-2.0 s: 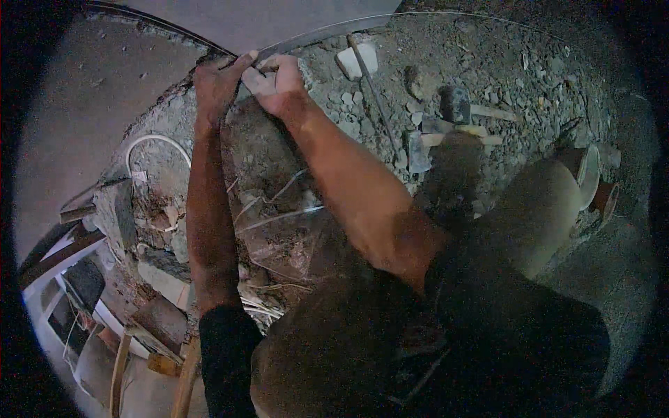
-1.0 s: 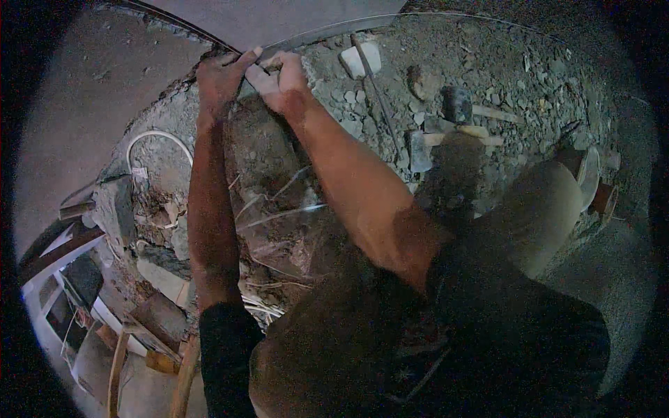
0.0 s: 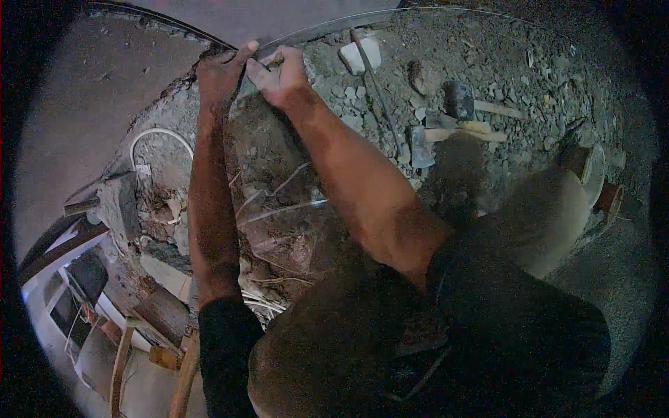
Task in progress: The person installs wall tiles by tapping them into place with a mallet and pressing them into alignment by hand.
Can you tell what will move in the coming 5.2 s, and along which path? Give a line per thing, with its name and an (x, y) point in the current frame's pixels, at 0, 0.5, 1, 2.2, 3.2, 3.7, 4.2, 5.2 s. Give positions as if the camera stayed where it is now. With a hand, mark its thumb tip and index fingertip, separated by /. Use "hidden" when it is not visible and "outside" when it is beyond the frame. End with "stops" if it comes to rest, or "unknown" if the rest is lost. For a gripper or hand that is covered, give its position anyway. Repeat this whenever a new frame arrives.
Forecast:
left hand: (260, 41)/(242, 63) (248, 52)/(236, 56) (241, 96)/(232, 103) unknown
right hand: (258, 54)/(264, 55) (291, 63)/(279, 68) (502, 54)/(494, 55) (478, 65)/(478, 63) (492, 75)/(491, 60) (536, 168)/(532, 163) (543, 119)/(537, 112) unknown

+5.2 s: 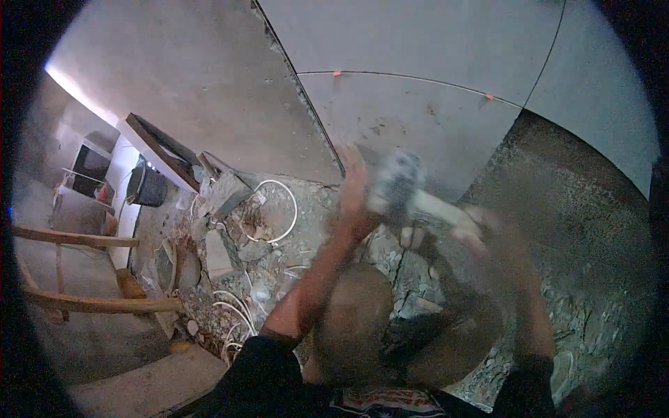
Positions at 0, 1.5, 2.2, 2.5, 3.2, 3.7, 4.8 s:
rubber mallet with wooden handle: (412, 199) (360, 148) (374, 174) (347, 191) (375, 162) (406, 183) (500, 159)
left hand: (384, 178)/(359, 147) (389, 181)/(375, 164) (388, 197)/(378, 181) (395, 188)/(384, 167) (380, 175)/(367, 158) (422, 158)/(401, 144) (423, 142)/(391, 115)
right hand: (458, 234)/(463, 217) (412, 183)/(417, 176) (430, 202)/(440, 190) (425, 215)/(432, 207) (432, 203)/(439, 185) (472, 238)/(473, 223) (521, 208)/(528, 193)

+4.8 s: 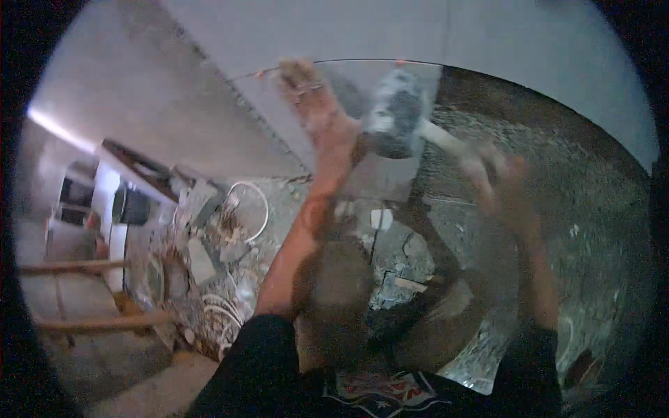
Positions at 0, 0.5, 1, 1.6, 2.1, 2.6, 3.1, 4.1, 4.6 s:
rubber mallet with wooden handle: (416, 123) (373, 117) (395, 157) (445, 142) (428, 150) (420, 138) (400, 228) (388, 268) (396, 244)
left hand: (352, 125)/(318, 106) (371, 155)/(348, 124) (367, 121)/(298, 92) (387, 95)/(290, 65) (390, 100)/(309, 65) (400, 107)/(331, 65) (399, 105)/(332, 61) (292, 182)/(291, 185) (311, 180)/(303, 182)
right hand: (455, 169)/(466, 153) (427, 152)/(442, 138) (435, 191)/(441, 181) (455, 193)/(421, 215) (448, 196)/(446, 200) (450, 183)/(455, 184) (433, 247)/(444, 241) (422, 284)/(426, 273) (424, 255)/(433, 246)

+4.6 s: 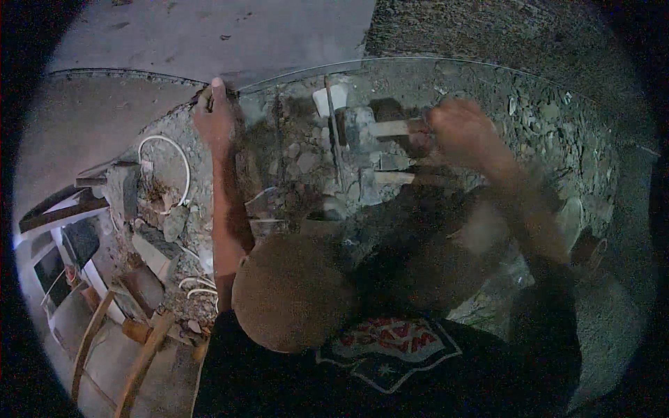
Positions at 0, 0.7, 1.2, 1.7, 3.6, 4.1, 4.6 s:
rubber mallet with wooden handle: (375, 130) (368, 115) (399, 25) (366, 4) hidden hidden hidden
right hand: (421, 140)/(431, 124) (430, 141)/(445, 126) (462, 76)/(481, 60) (474, 44)/(497, 27) unknown

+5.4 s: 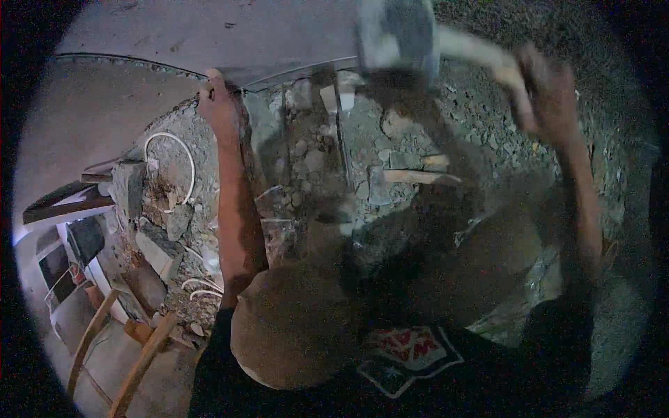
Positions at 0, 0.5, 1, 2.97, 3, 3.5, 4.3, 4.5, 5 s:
rubber mallet with wooden handle: (429, 40) (432, 149) (392, 135) outside outside outside outside outside outside
left hand: (217, 73)/(228, 84) (225, 77)/(232, 84) (239, 111)/(241, 115) (108, 38)/(113, 58) (109, 36)/(112, 58) outside/(170, 13) outside/(187, 3) outside/(187, 5) outside/(176, 10)
right hand: (510, 77)/(511, 57) (490, 172)/(504, 153) (450, 148)/(459, 123) (509, 21)/(445, 56) (505, 19)/(441, 54) (515, 17)/(454, 60) outside outside outside

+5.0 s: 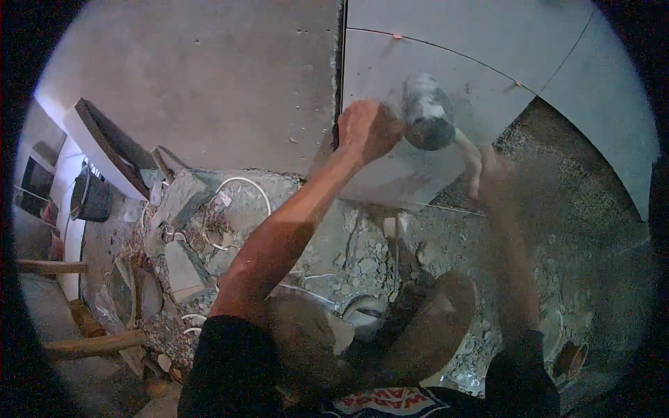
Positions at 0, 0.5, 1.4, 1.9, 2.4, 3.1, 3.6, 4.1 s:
rubber mallet with wooden handle: (439, 122) (430, 127) (483, 245) (482, 245) (470, 264) (469, 270) stops
left hand: (403, 127)/(384, 128) (389, 130)/(381, 123) (410, 119)/(379, 117) (381, 118)/(360, 117) (333, 183)/(326, 190) (333, 202)/(323, 195) (345, 192)/(333, 183) (334, 196)/(323, 192)
right hand: (465, 153)/(479, 158) (462, 163)/(477, 161) (479, 277)/(482, 278) (483, 274)/(491, 277) (491, 289)/(495, 289) (481, 285)/(483, 288) (473, 284)/(478, 284) (477, 291)/(483, 288)

